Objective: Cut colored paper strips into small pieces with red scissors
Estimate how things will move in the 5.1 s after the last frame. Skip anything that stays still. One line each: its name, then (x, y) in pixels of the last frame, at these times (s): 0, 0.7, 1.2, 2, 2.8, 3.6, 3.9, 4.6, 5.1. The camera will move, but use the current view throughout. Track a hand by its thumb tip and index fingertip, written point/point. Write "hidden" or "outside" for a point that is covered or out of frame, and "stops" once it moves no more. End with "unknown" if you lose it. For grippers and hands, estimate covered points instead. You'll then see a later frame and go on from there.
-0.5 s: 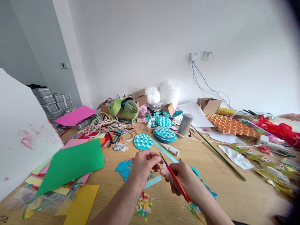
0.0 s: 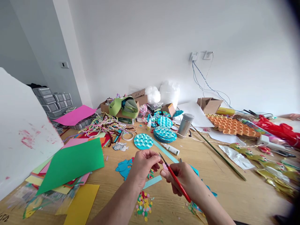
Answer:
red-handled scissors: (175, 178) (176, 179) (181, 172) (188, 170) (185, 172) (187, 170) (186, 171) (188, 169) (182, 169)
small stack of colored paper pieces: (161, 161) (161, 160) (164, 164) (170, 165) (170, 172) (168, 167) (167, 165) (168, 164) (164, 158)
left hand: (162, 157)/(161, 159) (160, 156)/(159, 157) (166, 159)/(164, 162) (174, 168)/(170, 168) (173, 171)/(169, 172) (171, 167)/(168, 168) (169, 165)/(166, 166) (170, 165)/(168, 166) (167, 159)/(164, 161)
right hand: (158, 171)/(170, 183) (159, 172)/(171, 184) (163, 166)/(171, 177) (169, 163)/(171, 160) (168, 165)/(169, 162) (169, 165)/(169, 158) (168, 167)/(168, 160) (169, 164)/(170, 158) (164, 161)/(165, 161)

